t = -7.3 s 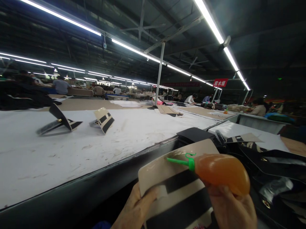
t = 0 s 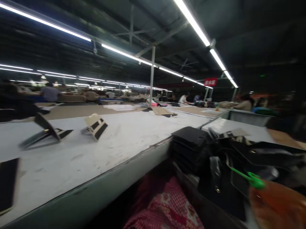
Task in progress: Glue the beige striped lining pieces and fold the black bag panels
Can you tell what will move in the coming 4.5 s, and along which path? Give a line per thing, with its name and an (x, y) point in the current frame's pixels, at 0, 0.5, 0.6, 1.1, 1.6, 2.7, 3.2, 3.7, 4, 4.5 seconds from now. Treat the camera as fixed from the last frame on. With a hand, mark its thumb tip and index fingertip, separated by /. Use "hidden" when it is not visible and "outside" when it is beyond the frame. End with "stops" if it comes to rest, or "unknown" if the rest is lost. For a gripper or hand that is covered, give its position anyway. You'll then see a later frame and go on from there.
orange glue bottle with green nozzle: hidden (289, 204) (300, 217) outside outside (265, 209) (227, 184) (230, 197) (239, 197) (246, 187)
black bag panel with beige striped lining: (220, 188) (220, 188) (220, 188) (220, 188) (224, 185) (183, 194) (175, 193) (188, 199) (196, 202) (191, 188)

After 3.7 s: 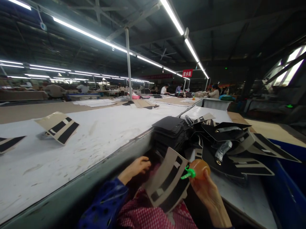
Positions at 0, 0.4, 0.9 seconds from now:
orange glue bottle with green nozzle: (199, 170) (204, 169) (208, 160)
black bag panel with beige striped lining: (167, 181) (174, 181) (169, 171)
left hand: (152, 162)/(152, 161) (152, 187)/(153, 189) (153, 181)/(156, 182)
right hand: (200, 169)/(195, 164) (207, 170)/(196, 163) (216, 164)/(194, 154)

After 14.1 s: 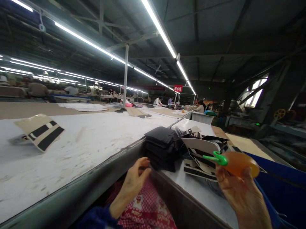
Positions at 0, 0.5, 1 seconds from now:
orange glue bottle with green nozzle: (238, 164) (216, 171) (202, 176)
black bag panel with beige striped lining: (203, 155) (186, 169) (172, 193)
left hand: (150, 168)/(148, 159) (161, 167)/(163, 160) (158, 176)/(157, 180)

